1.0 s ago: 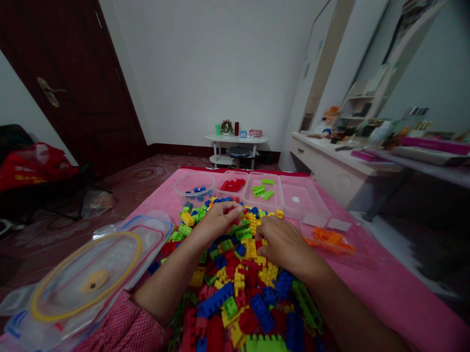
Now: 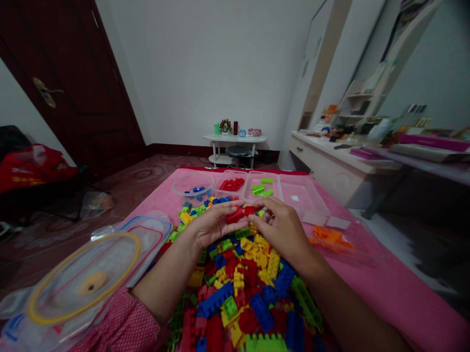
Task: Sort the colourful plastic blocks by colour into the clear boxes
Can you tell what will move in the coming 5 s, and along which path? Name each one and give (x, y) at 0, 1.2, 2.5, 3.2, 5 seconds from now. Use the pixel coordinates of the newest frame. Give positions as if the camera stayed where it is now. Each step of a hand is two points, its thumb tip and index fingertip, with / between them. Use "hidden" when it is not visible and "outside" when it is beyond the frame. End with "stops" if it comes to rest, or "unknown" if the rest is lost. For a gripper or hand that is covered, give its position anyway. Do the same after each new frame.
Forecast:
small red block: (234, 216) (236, 225) hidden hidden hidden
left hand: (238, 211)/(243, 202) (250, 205)/(246, 217) (247, 191)/(249, 187) (222, 225)/(229, 221) unknown
right hand: (253, 216)/(252, 210) (250, 221)/(248, 211) (267, 201)/(263, 200) (245, 293)/(234, 269) (237, 259)/(228, 259)

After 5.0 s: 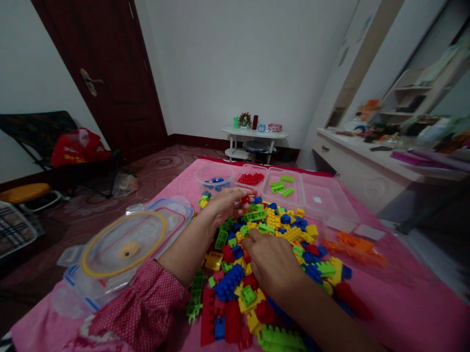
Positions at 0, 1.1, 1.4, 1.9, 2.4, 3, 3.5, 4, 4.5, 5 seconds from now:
red plastic block: hidden (256, 255) (276, 210) (263, 206) hidden hidden hidden hidden hidden hidden
right hand: (258, 251)/(248, 250) (261, 251)/(253, 247) (274, 213)/(269, 204) (286, 203)/(282, 202) (308, 197)/(300, 198) (236, 268)/(221, 268) (235, 271)/(225, 271) (234, 271)/(224, 270) (238, 267)/(228, 268) (282, 234)/(276, 208)

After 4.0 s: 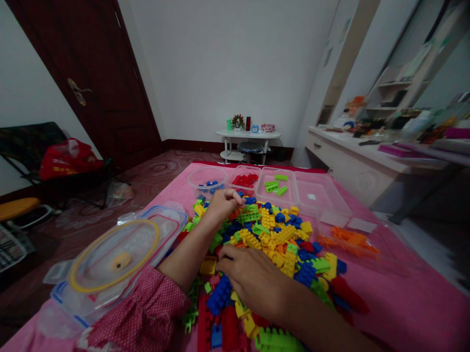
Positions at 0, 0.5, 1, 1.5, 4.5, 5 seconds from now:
left hand: (240, 203)/(241, 204) (237, 202)/(241, 202) (238, 201)/(241, 200) (234, 196)/(235, 194) (193, 172)/(201, 169) (200, 176)/(208, 174)
right hand: (229, 275)/(220, 275) (232, 270)/(222, 272) (274, 234)/(267, 208) (241, 272)/(231, 247) (177, 247)/(184, 219) (183, 249)/(185, 233)

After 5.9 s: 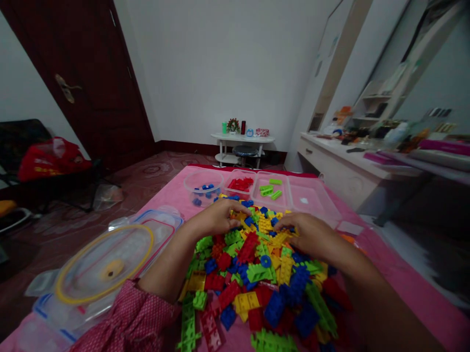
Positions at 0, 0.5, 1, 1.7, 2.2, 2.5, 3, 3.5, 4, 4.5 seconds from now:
bunch of yellow blocks: (280, 238) (267, 220) (262, 222) (274, 209) (297, 198) (334, 195) (308, 190) stops
bunch of long yellow blocks: hidden hidden hidden hidden hidden hidden hidden (268, 227) (279, 254) (295, 245)
left hand: (239, 223)/(252, 215) (242, 206)/(248, 206) (260, 205)/(258, 215) (245, 210)/(248, 208) (246, 222)/(249, 216) (246, 222)/(249, 217) (261, 225)/(265, 212) (253, 221)/(258, 222) (264, 245)/(266, 238) (257, 239)/(251, 241)
right hand: (295, 236)/(275, 228) (273, 226)/(275, 225) (253, 227)/(251, 216) (266, 212)/(266, 216) (297, 193)/(297, 192) (357, 185)/(338, 185) (274, 217)/(268, 205) (271, 229)/(268, 224) (285, 271)/(281, 252) (295, 257)/(290, 242)

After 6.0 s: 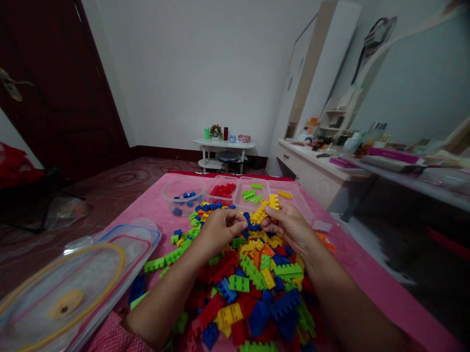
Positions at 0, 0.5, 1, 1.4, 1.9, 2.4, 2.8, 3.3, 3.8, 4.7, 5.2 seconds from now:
bunch of long yellow blocks: (264, 209) (294, 185) (287, 202) stops
lime green block: hidden hidden hidden (240, 241) (243, 221) (253, 185) (252, 199) (252, 199) (252, 199) hidden hidden
left hand: (248, 223)/(246, 225) (239, 217)/(238, 221) (221, 214)/(222, 216) (223, 234)/(224, 229) (232, 224)/(235, 223) (210, 213)/(212, 214) (197, 226)/(208, 218) (193, 232)/(201, 216) (206, 233)/(209, 231) (225, 213)/(230, 216) (243, 216)/(244, 225)
right hand: (263, 206)/(266, 204) (288, 188)/(292, 185) (245, 235)/(233, 229) (241, 245)/(240, 239) (236, 228)/(235, 216) (250, 191)/(254, 185) (234, 225)/(223, 211) (243, 236)/(233, 223) (243, 239)/(233, 225) (240, 232)/(229, 220) (243, 235)/(235, 207)

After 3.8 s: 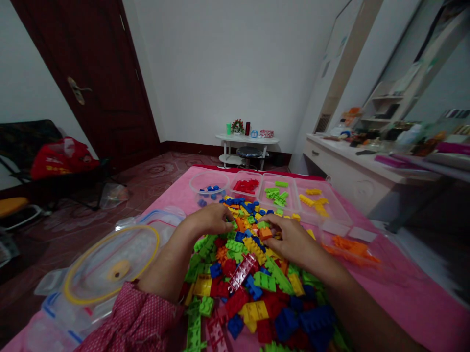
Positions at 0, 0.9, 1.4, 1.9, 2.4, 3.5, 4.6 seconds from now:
small orange block: (267, 233) (265, 229) (265, 231) (267, 245) (267, 245) (267, 245) hidden
bunch of lime green blocks: hidden (253, 216) (262, 213) (259, 204) (286, 214) (307, 227) (304, 223)
left hand: (230, 228)/(233, 226) (251, 210)/(256, 214) (273, 215)/(271, 225) (267, 206)/(267, 200) (284, 233)/(289, 195) (260, 227)/(261, 222) (260, 236)/(262, 233)
right hand: (269, 239)/(258, 223) (267, 232)/(256, 218) (270, 234)/(262, 204) (273, 221)/(264, 207) (275, 215)/(272, 207) (290, 224)/(284, 223) (286, 214)/(286, 212)

